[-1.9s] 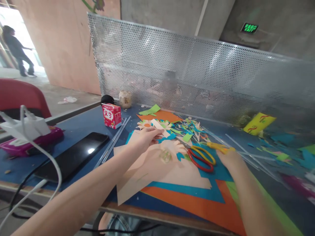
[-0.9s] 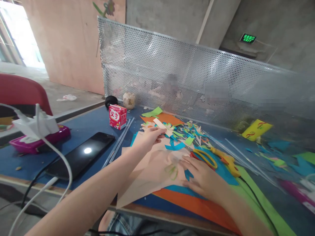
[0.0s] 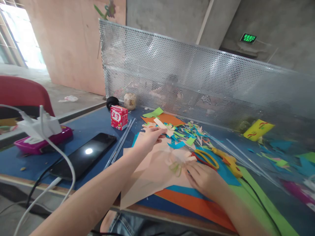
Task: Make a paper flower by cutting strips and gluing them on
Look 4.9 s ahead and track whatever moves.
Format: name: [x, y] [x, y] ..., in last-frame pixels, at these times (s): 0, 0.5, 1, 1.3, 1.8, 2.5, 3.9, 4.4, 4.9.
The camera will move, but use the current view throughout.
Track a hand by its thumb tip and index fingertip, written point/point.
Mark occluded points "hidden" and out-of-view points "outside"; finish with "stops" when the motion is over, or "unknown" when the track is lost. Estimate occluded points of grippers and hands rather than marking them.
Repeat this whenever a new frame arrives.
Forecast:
peach paper strip: [162, 125] [159, 123] [163, 123] [168, 126] [181, 136] [184, 138] [181, 134] [175, 128] [173, 125]
peach paper flower with blue center: [179, 157] [193, 136] [191, 145] [187, 152] [191, 154] [195, 155] [195, 152] [191, 152] [190, 150]
left hand: [169, 130]/[165, 132] [166, 126]/[162, 128] [169, 130]/[167, 132] [174, 130]/[171, 134] [185, 137]/[185, 141] [189, 141]/[188, 145] [188, 140]/[187, 142] [184, 137]/[182, 137] [181, 133]/[180, 138]
right hand: [189, 173]/[182, 168] [205, 133]/[205, 134] [195, 146]/[198, 146] [191, 151]/[193, 150] [198, 155]/[197, 156] [211, 158]/[202, 155] [199, 153]/[203, 151] [197, 150]/[200, 149] [195, 148]/[198, 144]

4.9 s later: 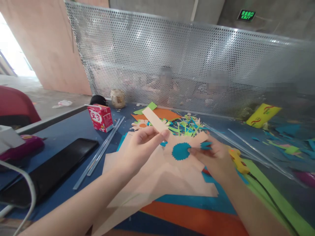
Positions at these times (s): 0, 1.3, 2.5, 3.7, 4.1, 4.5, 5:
peach paper strip: [157, 123] [181, 117] [170, 126] [188, 116] [190, 120] hidden hidden
peach paper flower with blue center: [182, 151] [195, 140] [189, 147] [199, 135] [198, 136] [196, 135] [200, 138]
green, blue and peach paper flower: [157, 125] [157, 125] [157, 125] [157, 125] [160, 121] [156, 116] [161, 116]
left hand: [168, 132]/[167, 138] [175, 154]/[173, 153] [169, 137]/[171, 140] unknown
right hand: [189, 148]/[192, 142] [202, 137]/[204, 135] [197, 142]/[199, 140] [207, 132]/[207, 131] [207, 133]/[207, 131] [206, 133]/[205, 133] [210, 137]/[213, 135]

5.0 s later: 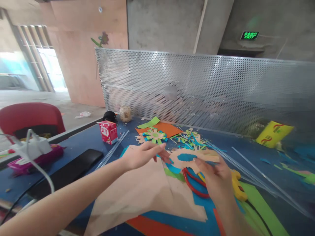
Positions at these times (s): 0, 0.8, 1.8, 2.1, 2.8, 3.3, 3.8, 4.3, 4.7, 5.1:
peach paper strip: hidden [188, 158] [170, 143] [170, 141] [168, 143] [165, 141] [172, 139] [175, 153] [176, 155] [167, 148]
peach paper flower with blue center: [187, 157] [190, 177] [180, 163] [179, 163] [176, 163] [175, 164] [177, 163] [179, 164] [178, 164] [174, 164]
left hand: [166, 144]/[171, 161] [157, 151]/[157, 154] [172, 151]/[167, 134] [171, 150]/[166, 133] [171, 154]/[165, 136] [159, 145]/[161, 133] [154, 145]/[160, 136] [166, 158]/[165, 139] [168, 166]/[166, 139] [169, 162]/[169, 146]
right hand: [195, 158]/[199, 155] [214, 181]/[205, 175] [186, 163]/[189, 154] [186, 163]/[188, 153] [182, 163]/[185, 155] [182, 163]/[185, 158] [183, 164]/[187, 160] [185, 163]/[186, 162] [183, 163]/[183, 163] [181, 166]/[184, 161]

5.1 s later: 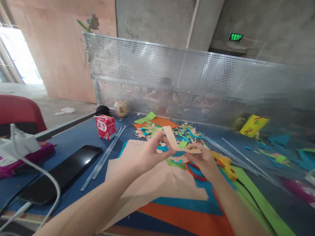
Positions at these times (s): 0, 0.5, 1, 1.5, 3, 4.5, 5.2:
peach paper strip: [171, 138] [163, 135] [162, 134] [160, 124] [158, 118] [163, 123] [163, 123]
peach paper flower with blue center: [179, 153] [175, 155] [172, 155] [170, 145] [150, 142] [152, 148] [151, 147]
red and yellow scissors: [195, 169] [195, 169] [195, 169] [193, 164] [195, 138] [197, 142] [197, 145]
left hand: [175, 151]/[174, 136] [171, 144]/[170, 145] [169, 144]/[167, 143] [168, 137]/[164, 136] [153, 129]/[154, 130] [158, 135]/[158, 135] [158, 135]/[158, 135]
right hand: [184, 154]/[186, 150] [181, 154]/[184, 152] [178, 156]/[180, 153] [185, 150]/[183, 147] [191, 152]/[197, 137] [193, 155]/[198, 141] [191, 156]/[197, 143]

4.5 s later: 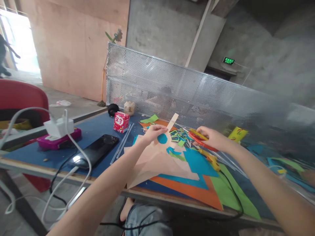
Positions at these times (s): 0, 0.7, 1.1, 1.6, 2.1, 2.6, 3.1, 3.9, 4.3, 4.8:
peach paper strip: [172, 122] [172, 122] [172, 122] [167, 125] [164, 119] [170, 127] [169, 128] [165, 126] hidden hidden
peach paper flower with blue center: [162, 139] [162, 139] [163, 139] [162, 137] [165, 134] [171, 137] [171, 138] [176, 136] [182, 137] [185, 139]
red and yellow scissors: [196, 136] [196, 137] [196, 137] [188, 151] [198, 149] stops
left hand: [168, 130]/[167, 131] [168, 130]/[167, 131] [169, 129]/[167, 131] [166, 128]/[166, 124] [165, 124]/[161, 118] [170, 131]/[172, 124] [171, 130]/[169, 122] [172, 134]/[170, 122] [171, 137]/[179, 137] [172, 136]/[181, 135]
right hand: [193, 144]/[197, 137] [192, 144]/[196, 138] [191, 142]/[195, 140] [186, 149]/[190, 151] [170, 136]/[169, 135] [177, 138]/[175, 137] [178, 139]/[176, 139] [184, 136]/[181, 136] [190, 142]/[192, 130] [208, 157]/[208, 158]

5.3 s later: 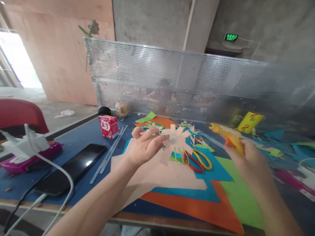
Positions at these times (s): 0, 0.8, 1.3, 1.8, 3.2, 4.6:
yellow hot glue gun: [230, 136] [210, 145] [211, 144] hidden [207, 148] [200, 140]
peach paper flower with blue center: [175, 140] [172, 142] [173, 141] [172, 140] [181, 150] [190, 158]
left hand: [161, 140]/[168, 137] [162, 141]/[170, 137] [162, 139]/[168, 136] [162, 137]/[166, 134] [172, 147]/[169, 134] unknown
right hand: [225, 144]/[230, 142] [206, 158]/[219, 148] [205, 158]/[219, 147] unknown

